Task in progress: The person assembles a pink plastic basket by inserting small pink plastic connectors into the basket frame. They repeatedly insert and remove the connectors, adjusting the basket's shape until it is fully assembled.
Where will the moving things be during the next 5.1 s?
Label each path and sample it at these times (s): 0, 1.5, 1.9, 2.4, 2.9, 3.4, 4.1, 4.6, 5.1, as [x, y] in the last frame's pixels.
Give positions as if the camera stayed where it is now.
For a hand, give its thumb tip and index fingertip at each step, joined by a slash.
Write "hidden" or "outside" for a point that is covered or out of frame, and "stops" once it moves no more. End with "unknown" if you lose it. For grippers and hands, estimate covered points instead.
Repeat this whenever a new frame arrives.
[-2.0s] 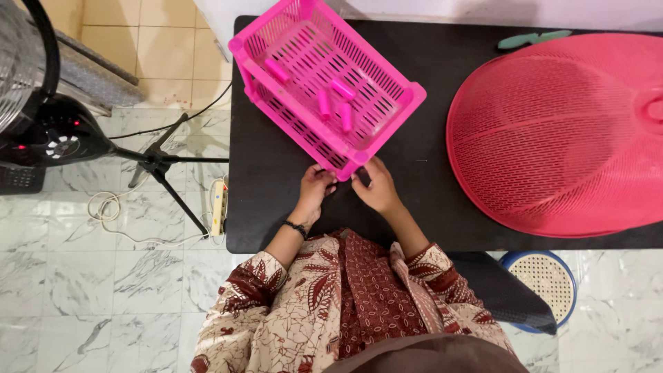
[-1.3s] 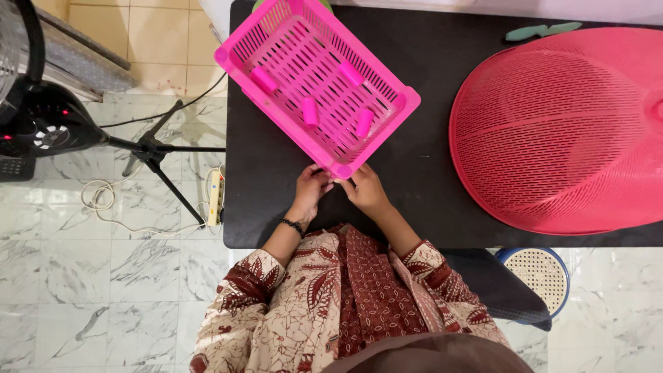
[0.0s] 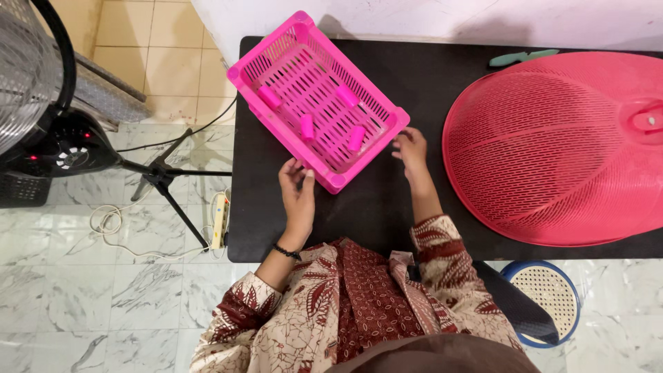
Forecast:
pink two-tier plastic basket rack: [317, 102] [352, 109] [347, 109] [350, 100] [350, 100] [342, 99] [347, 108] [352, 111] [347, 105]
left hand: [310, 173]/[296, 160] [294, 138]/[302, 122] [272, 140]/[268, 129] [362, 191]/[357, 179] [363, 190]/[362, 184] [360, 190]/[357, 183] [342, 198]/[341, 189] [329, 197]/[336, 181] [306, 193]/[314, 178]
right hand: [399, 134]/[398, 129] [378, 192]/[371, 190] [379, 191]/[372, 191] [374, 191]/[370, 187] [369, 197]/[362, 186] [366, 195]/[361, 186] [391, 149]/[384, 147] [378, 145]/[374, 144] [362, 161]/[361, 158]

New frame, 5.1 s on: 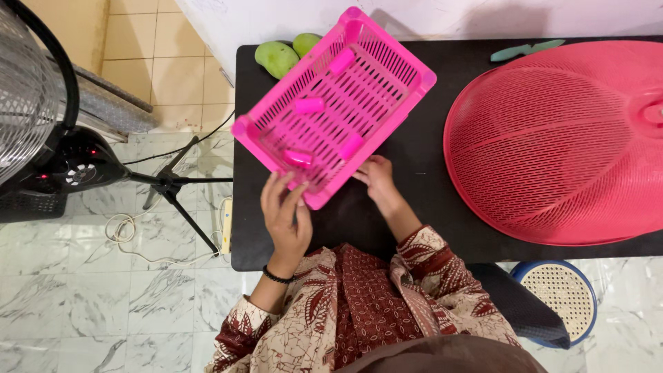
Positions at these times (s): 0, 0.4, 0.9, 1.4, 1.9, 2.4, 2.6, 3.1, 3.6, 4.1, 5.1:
pink two-tier plastic basket rack: [334, 108] [309, 112] [306, 123] [303, 125] [302, 122] [308, 120] [306, 116] [307, 116] [305, 115] [306, 116] [305, 121]
left hand: [300, 198]/[305, 183] [278, 186]/[279, 180] [250, 167]/[256, 159] [241, 165]/[247, 156] [291, 192]/[297, 186] [365, 177]/[363, 165] [372, 173]/[369, 161] [375, 172]/[371, 163] [377, 169]/[372, 156] [380, 168]/[377, 162] [335, 190]/[329, 183]
right hand: [361, 160]/[359, 158] [341, 166]/[342, 166] [322, 178]/[323, 175] [328, 187]/[327, 184] [390, 186]/[389, 181] [387, 174]/[383, 171] [384, 174]/[380, 170] [378, 175]/[377, 171] [384, 162]/[379, 162] [382, 161]/[378, 161] [376, 159]/[372, 156]

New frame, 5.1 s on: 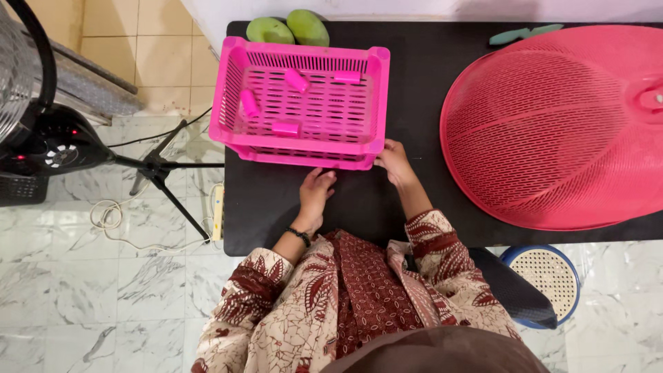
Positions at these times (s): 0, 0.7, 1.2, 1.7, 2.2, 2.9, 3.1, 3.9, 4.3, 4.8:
pink two-tier plastic basket rack: [301, 103] [365, 90] [353, 87] [335, 79] [327, 84] [320, 89] stops
left hand: [330, 176]/[323, 169] [337, 159]/[332, 149] [331, 164]/[333, 162] [289, 155]/[289, 149] [279, 156]/[281, 151] [270, 168]/[270, 162] [293, 187]/[292, 181] [363, 170]/[358, 162] [362, 171]/[358, 163] [351, 181]/[345, 161]
right hand: [372, 145]/[369, 141] [384, 167]/[382, 168] [362, 168]/[361, 170] [365, 170]/[363, 167] [373, 166]/[372, 164] [369, 169]/[368, 163] [369, 169]/[368, 164] [365, 171]/[362, 171] [363, 174]/[362, 173] [372, 173]/[366, 168]

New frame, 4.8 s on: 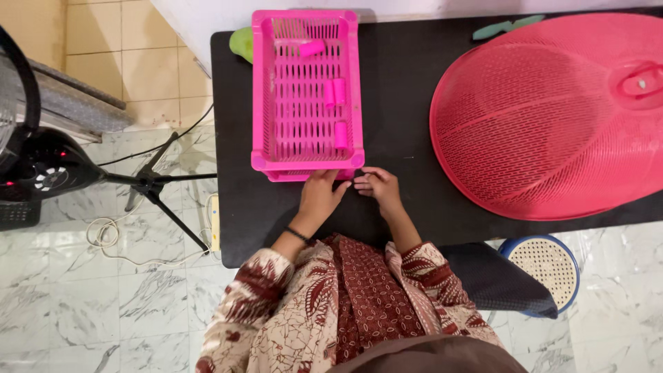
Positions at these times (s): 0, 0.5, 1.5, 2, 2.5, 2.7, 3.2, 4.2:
pink two-tier plastic basket rack: [307, 94] [306, 97] [306, 97] [309, 100] [322, 95] [324, 96] [333, 100] [333, 100]
small pink tube connector: [341, 135] [341, 135] [293, 145] [243, 197] [260, 191] [260, 190] hidden hidden
small pink tube connector: [329, 94] [329, 94] [329, 94] [329, 94] [329, 94] [329, 94] [347, 97] [279, 174]
left hand: [348, 183]/[340, 164] [332, 167]/[330, 154] [306, 162]/[283, 129] [252, 206]/[239, 182] [265, 200]/[260, 177] [268, 202]/[255, 174] [274, 168]/[267, 148] [266, 187]/[268, 168]
right hand: [369, 174]/[363, 169] [375, 172]/[370, 166] [388, 167]/[384, 158] [370, 156]/[364, 149] [363, 164]/[359, 158] [363, 164]/[360, 158] [355, 114]/[354, 89] [281, 197]/[275, 153]

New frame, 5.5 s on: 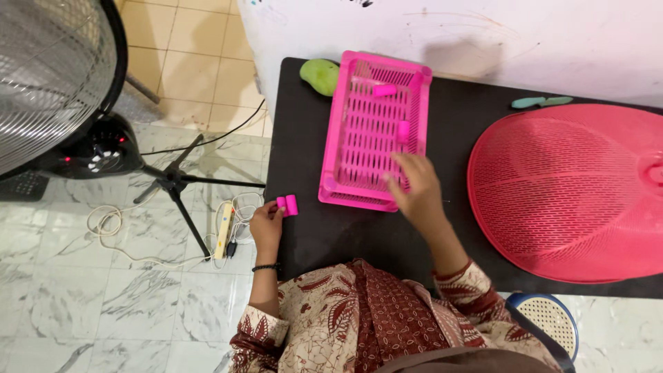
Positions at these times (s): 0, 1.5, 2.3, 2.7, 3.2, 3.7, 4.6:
small pink tube connector: [281, 205] [262, 214] stops
small pink tube connector: [403, 131] [307, 201] [272, 195] [272, 186] [280, 184] [283, 185] [273, 188]
small pink tube connector: [384, 90] [384, 90] [384, 90] [384, 90] [384, 90] [384, 90] [371, 106]
left hand: [283, 208]/[275, 203] [286, 205]/[292, 193] [271, 204]/[266, 191] [273, 191]/[263, 178] [280, 186]/[274, 176] [284, 185]/[276, 176] [293, 179]/[286, 171]
right hand: [386, 177]/[394, 155] [311, 219]/[307, 181] [304, 214]/[301, 181] [330, 191]/[330, 166] [344, 180]/[348, 155] [379, 140]/[387, 114] [374, 117]/[370, 100]

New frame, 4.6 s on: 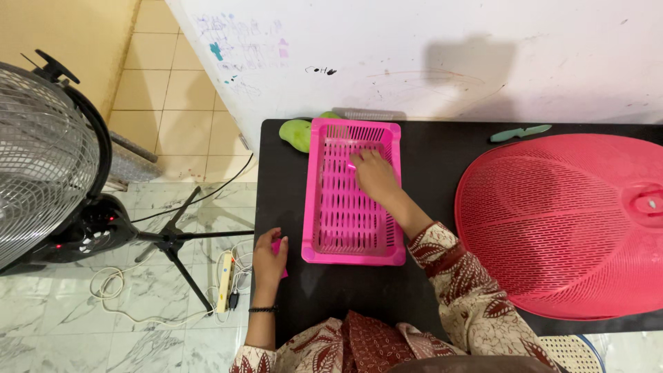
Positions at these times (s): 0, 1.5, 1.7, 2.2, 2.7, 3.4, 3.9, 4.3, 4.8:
pink two-tier plastic basket rack: [353, 192] [353, 192] [353, 192] [353, 192] [353, 192] [341, 186] [346, 178] [347, 181] [344, 183]
small pink tube connector: [354, 162] [288, 260] [289, 260] [282, 271] [240, 262] [281, 253] [283, 247] [278, 246] [278, 243]
left hand: [284, 237]/[277, 229] [282, 255]/[283, 242] [283, 258]/[286, 244] [282, 263]/[283, 249] [244, 259]/[239, 251] [282, 252]/[283, 247] [288, 245]/[289, 241] [283, 244]/[288, 240] [282, 241]/[288, 239]
right hand: [358, 171]/[353, 155] [294, 268]/[287, 246] [292, 273]/[284, 253] [287, 285]/[278, 263] [330, 259]/[332, 239] [354, 276]/[374, 249] [367, 247]/[369, 241] [367, 245]/[371, 239] [365, 241]/[369, 233]

